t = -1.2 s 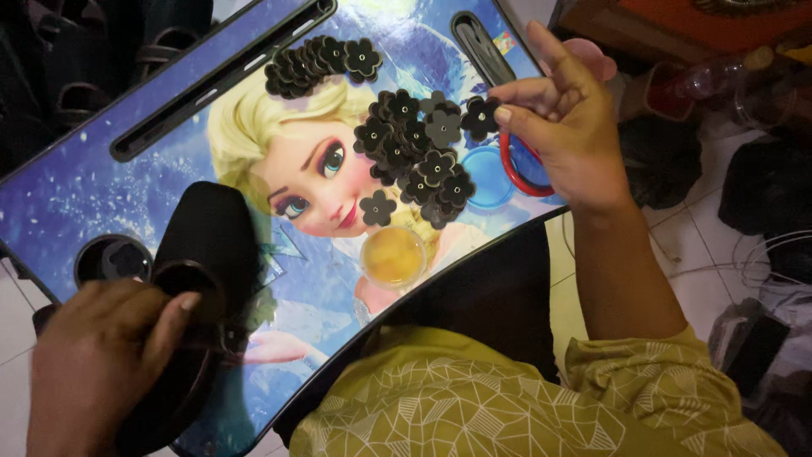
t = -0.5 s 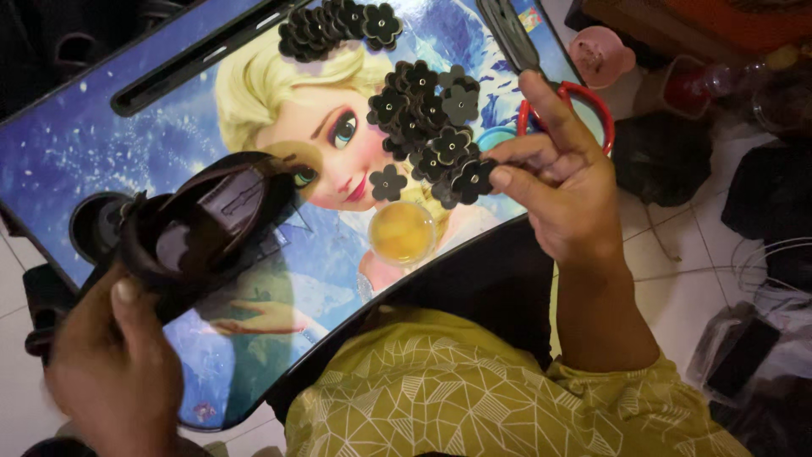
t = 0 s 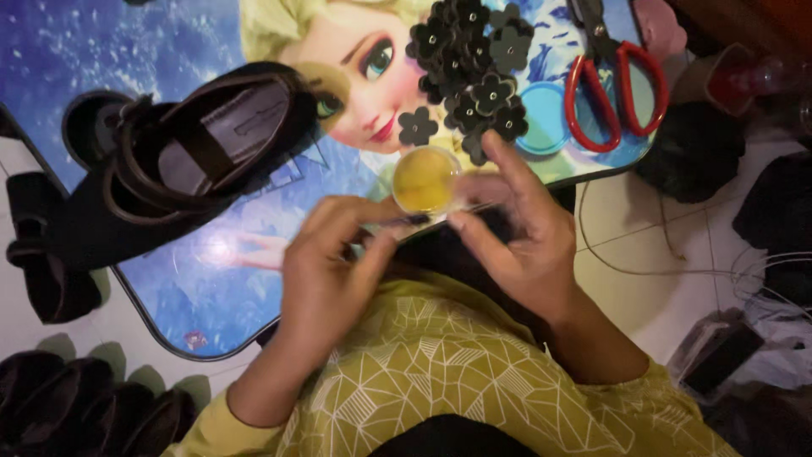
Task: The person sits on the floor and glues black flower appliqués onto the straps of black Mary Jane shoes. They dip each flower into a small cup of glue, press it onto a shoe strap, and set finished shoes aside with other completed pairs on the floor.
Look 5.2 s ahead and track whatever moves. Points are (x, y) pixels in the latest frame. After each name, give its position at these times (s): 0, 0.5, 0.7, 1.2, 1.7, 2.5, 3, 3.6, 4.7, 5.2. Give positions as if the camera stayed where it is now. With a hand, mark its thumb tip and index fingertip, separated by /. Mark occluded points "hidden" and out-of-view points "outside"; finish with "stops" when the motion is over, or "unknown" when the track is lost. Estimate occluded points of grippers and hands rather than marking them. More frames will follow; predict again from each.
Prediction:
black Mary Jane shoe: (181, 165) (181, 165) (181, 165) (181, 165) (181, 165) (181, 165) (181, 165) (181, 165) (177, 155) (201, 224)
black flower appliqué: (416, 220) (349, 234) (339, 227) (356, 217) (408, 221) (408, 226) (406, 233) (369, 245) (207, 226) (220, 245)
left hand: (391, 235)/(390, 214) (332, 242)/(329, 227) (328, 239)/(312, 208) (343, 225)/(333, 191) (385, 239)/(382, 185) (385, 241)/(372, 175) (381, 247)/(366, 179) (342, 257)/(330, 190) (209, 210)/(161, 199) (219, 275)/(195, 253)
right hand: (452, 221)/(483, 145) (404, 246)/(422, 182) (405, 244)/(426, 184) (421, 252)/(454, 213) (448, 243)/(421, 221) (461, 240)/(421, 215) (449, 247)/(407, 225) (410, 229)/(396, 217) (239, 212)/(174, 156) (245, 235)/(192, 175)

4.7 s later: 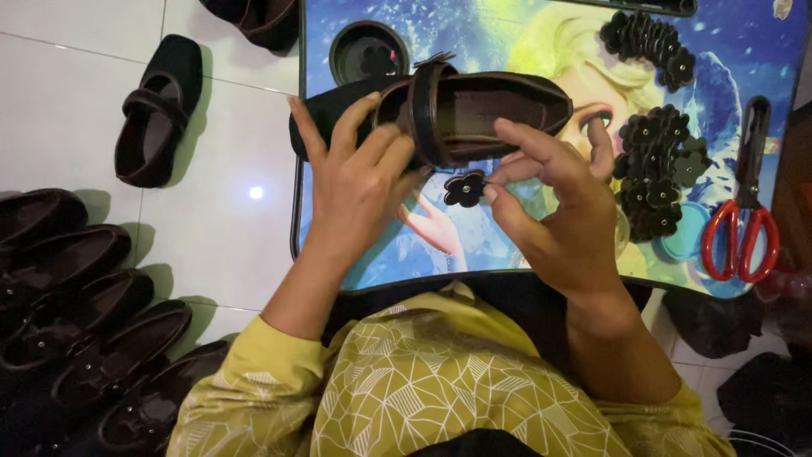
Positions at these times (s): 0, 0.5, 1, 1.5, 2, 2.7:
black Mary Jane shoe: (429, 119) (439, 184) (439, 187) stops
black flower appliqué: (466, 189) (464, 209) (465, 213) (465, 215) (463, 219) (456, 240)
left hand: (425, 173)/(411, 146) (441, 231)/(433, 204) (465, 236)/(433, 205) (463, 225)/(430, 209) (458, 227)/(428, 214) (440, 239)/(421, 228)
right hand: (490, 191)/(504, 130) (488, 212)/(493, 148) (487, 218)/(490, 157) (486, 218)/(488, 159) (476, 226)/(489, 153) (465, 251)/(529, 158)

